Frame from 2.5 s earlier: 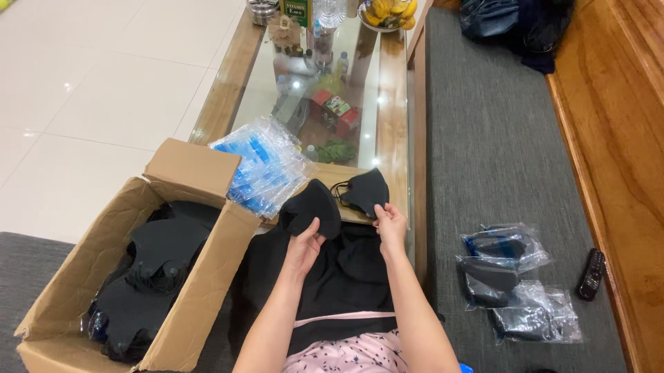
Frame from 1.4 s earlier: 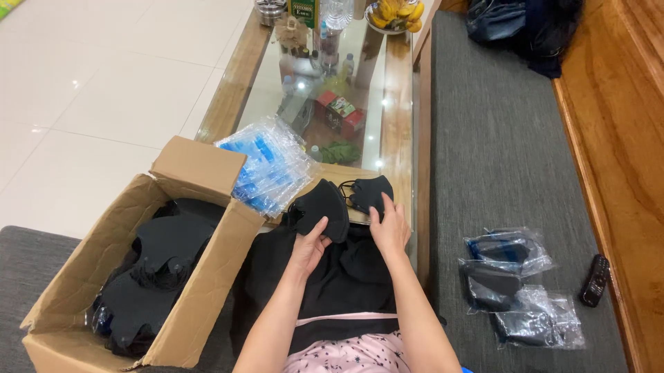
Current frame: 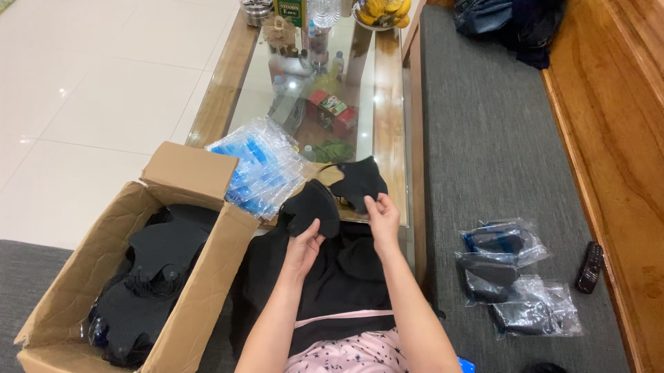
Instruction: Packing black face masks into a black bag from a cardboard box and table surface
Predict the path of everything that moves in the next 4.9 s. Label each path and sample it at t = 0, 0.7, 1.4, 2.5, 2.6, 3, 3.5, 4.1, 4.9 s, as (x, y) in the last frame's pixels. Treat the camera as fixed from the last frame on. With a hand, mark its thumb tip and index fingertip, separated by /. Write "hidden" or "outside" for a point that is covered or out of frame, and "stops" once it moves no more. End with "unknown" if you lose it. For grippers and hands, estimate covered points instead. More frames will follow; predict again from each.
black face mask: hidden hidden hidden (317, 209) (317, 209) (343, 194) (367, 193) stops
left hand: (319, 219)/(312, 208) (320, 220)/(312, 207) (324, 223)/(317, 210) (328, 222)/(322, 212) (326, 222)/(322, 213) (325, 221)/(318, 208) (320, 220)/(314, 207) (323, 222)/(315, 209) (332, 225)/(323, 212)
right hand: (368, 199)/(369, 198) (350, 206)/(352, 188) (343, 199)/(345, 181) (332, 217)/(331, 216) (331, 220)/(332, 214) (356, 205)/(356, 203) (381, 202)/(386, 201) (373, 205)/(382, 195) (326, 201)/(323, 193)

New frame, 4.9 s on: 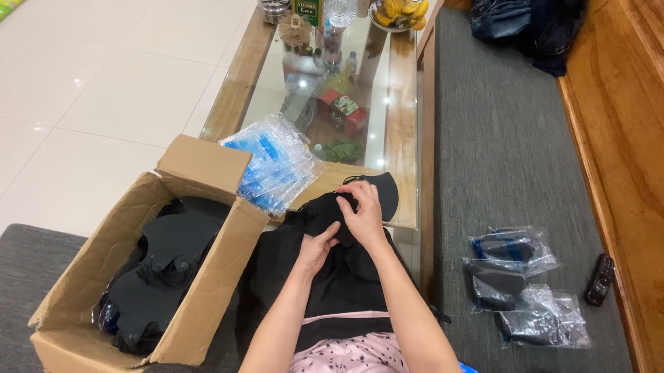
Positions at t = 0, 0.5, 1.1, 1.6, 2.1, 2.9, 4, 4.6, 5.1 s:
black face mask: hidden (328, 207) (374, 185) (379, 195) (378, 194) (383, 194) (383, 194) hidden hidden
black face mask: hidden hidden hidden hidden hidden hidden (339, 202) (378, 193) (377, 194)
left hand: (342, 222)/(333, 210) (339, 222)/(331, 208) (328, 220)/(321, 207) (331, 221)/(323, 207) (333, 222)/(327, 208) (340, 225)/(329, 210) (336, 220)/(328, 207) (330, 219)/(323, 206) (331, 221)/(323, 207)
right hand: (337, 198)/(335, 189) (342, 219)/(343, 214) (384, 195)/(387, 194) (389, 204)/(404, 192) (381, 207)/(389, 194) (340, 197)/(338, 184) (360, 206)/(363, 201) (390, 202)/(397, 201) (369, 209)/(374, 192)

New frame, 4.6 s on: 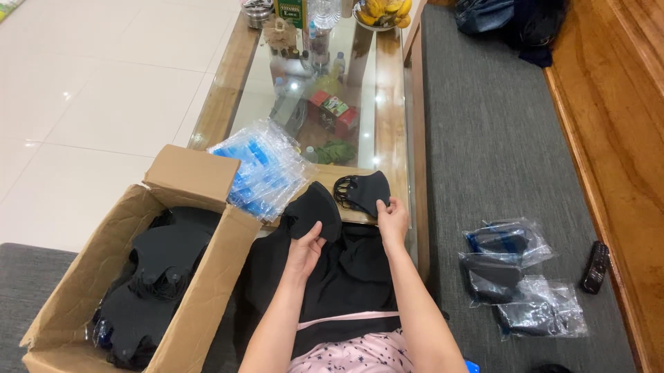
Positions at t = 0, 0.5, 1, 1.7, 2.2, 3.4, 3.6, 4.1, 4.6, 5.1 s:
black face mask: hidden hidden hidden hidden (310, 213) (364, 192) stops
right hand: (380, 201)/(388, 200) (359, 209)/(364, 192) (357, 208)/(361, 194) (324, 206)/(321, 196) (331, 224)/(331, 217) (356, 205)/(365, 184) (345, 209)/(351, 192) (346, 199)/(347, 182) (323, 204)/(322, 194) (327, 225)/(328, 220)

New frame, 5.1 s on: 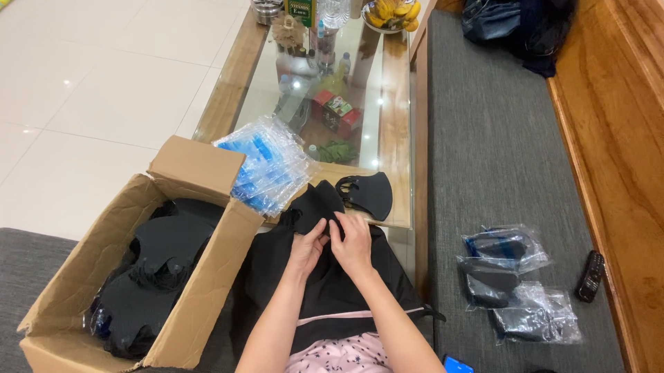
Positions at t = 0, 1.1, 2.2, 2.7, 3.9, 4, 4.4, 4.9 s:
black face mask: (316, 206) (365, 173) (371, 194) (369, 194) (372, 196) (372, 196) hidden hidden
black face mask: hidden hidden hidden hidden (317, 207) (317, 207) (365, 189) (369, 193)
right hand: (332, 220)/(333, 215) (378, 184)/(382, 185) (377, 207)/(385, 196) (377, 207)/(387, 195) (337, 217)/(337, 211) (339, 212)/(338, 207) (378, 197)/(379, 194) (382, 202)/(389, 197)

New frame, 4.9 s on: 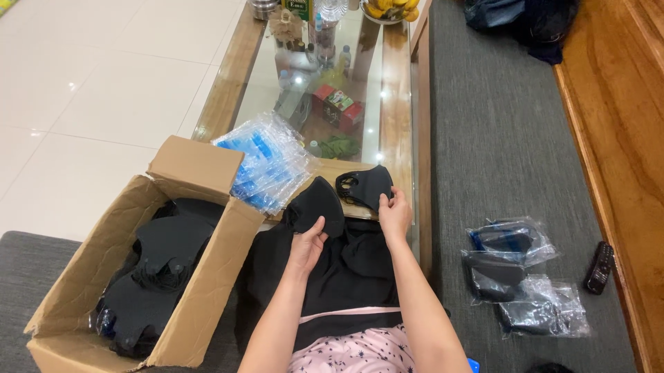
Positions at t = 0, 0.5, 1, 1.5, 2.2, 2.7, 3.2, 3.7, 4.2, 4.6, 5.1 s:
stack of black face masks: (316, 207) (318, 208) (319, 207) (321, 210) (318, 210) (314, 212) (305, 214) (322, 213) (327, 215) (325, 212) (321, 212)
left hand: (323, 217)/(316, 205) (325, 217)/(317, 205) (325, 217)/(318, 204) (330, 218)/(324, 207) (326, 219)/(320, 206) (321, 221)/(313, 207) (311, 225)/(305, 211) (330, 222)/(322, 207) (341, 224)/(330, 208) (339, 222)/(329, 208) (332, 220)/(323, 207)
right hand: (384, 196)/(391, 191) (382, 196)/(390, 185) (385, 193)/(390, 184) (350, 192)/(347, 185) (355, 195)/(358, 175) (356, 208)/(365, 188) (355, 209)/(365, 190) (362, 203)/(371, 183) (343, 197)/(341, 182) (341, 211)/(344, 195) (344, 210)/(344, 204)

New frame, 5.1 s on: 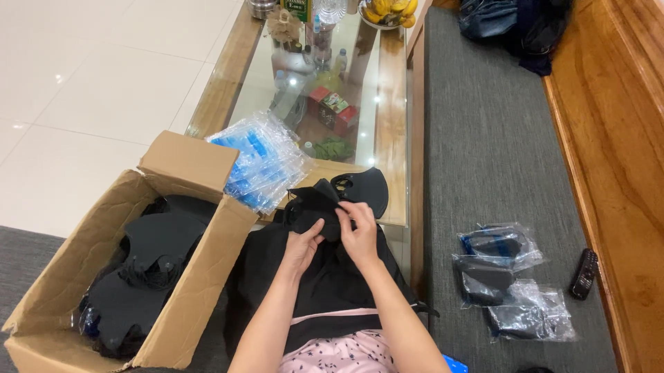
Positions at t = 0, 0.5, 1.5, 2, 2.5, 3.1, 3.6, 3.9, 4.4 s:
black face mask: (316, 204) (366, 189) (369, 187) (372, 182) (370, 188) (370, 188) hidden hidden hidden
black face mask: hidden hidden hidden hidden hidden (313, 202) (365, 187) stops
right hand: (337, 210)/(337, 204) (378, 200)/(381, 198) (379, 200)/(386, 189) (362, 194)/(361, 186) (329, 197)/(328, 190) (337, 210)/(337, 205) (379, 197)/(381, 194) (381, 201)/(386, 196) (378, 202)/(383, 193)

